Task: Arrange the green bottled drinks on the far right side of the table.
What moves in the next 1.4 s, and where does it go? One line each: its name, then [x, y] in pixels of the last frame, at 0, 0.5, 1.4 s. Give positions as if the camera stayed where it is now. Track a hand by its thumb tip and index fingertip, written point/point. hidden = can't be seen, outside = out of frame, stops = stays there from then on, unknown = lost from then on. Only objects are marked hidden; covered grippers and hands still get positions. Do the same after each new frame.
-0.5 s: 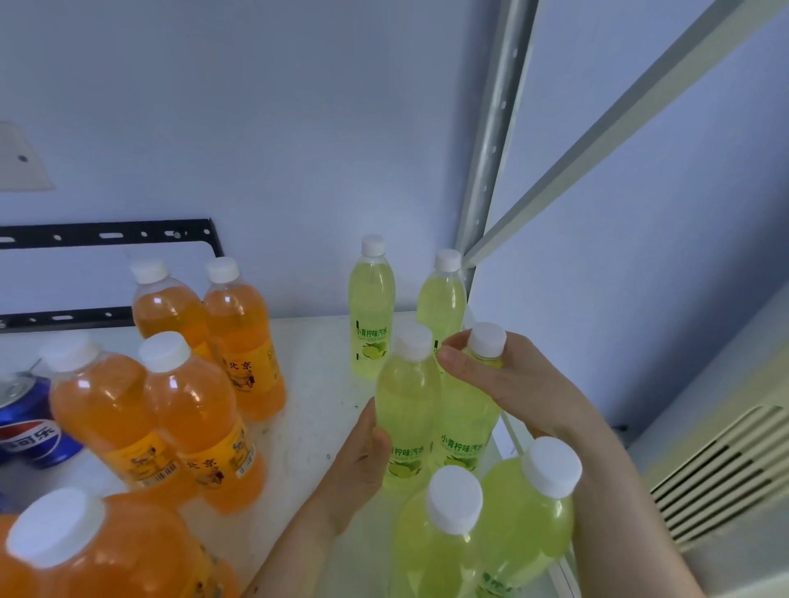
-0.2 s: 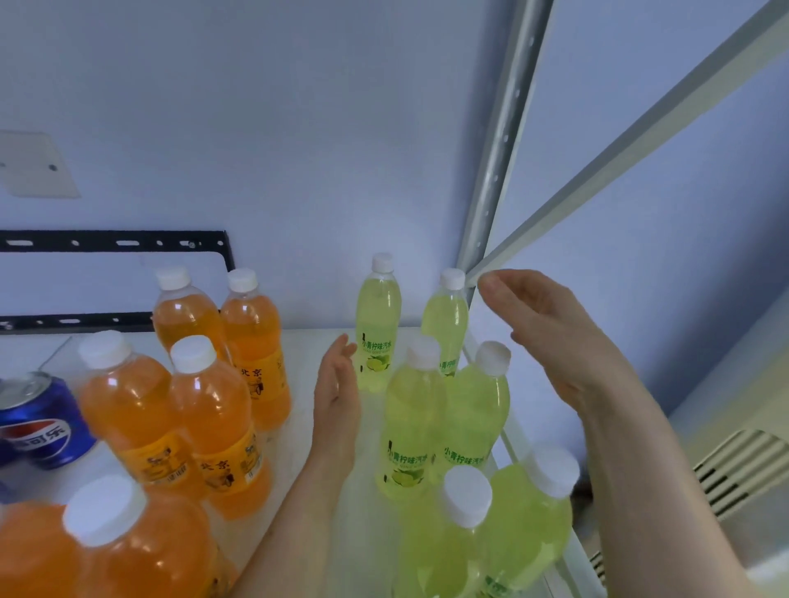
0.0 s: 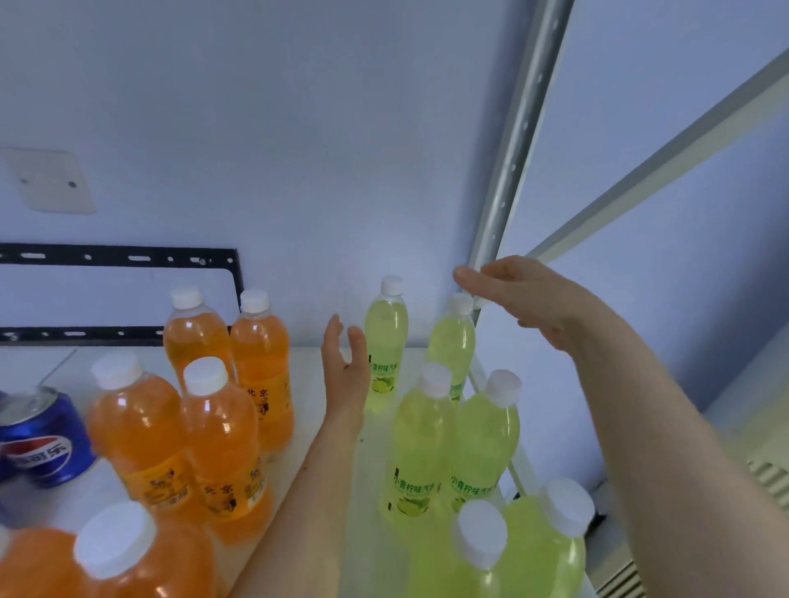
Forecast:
green soda bottle with white cap: [385, 344] [393, 338] [411, 346]
left hand: [356, 325]/[339, 310] [379, 317]/[395, 326] [402, 339]/[413, 325]
right hand: [454, 266]/[476, 271] [422, 325]/[428, 327] [425, 317]/[433, 328]

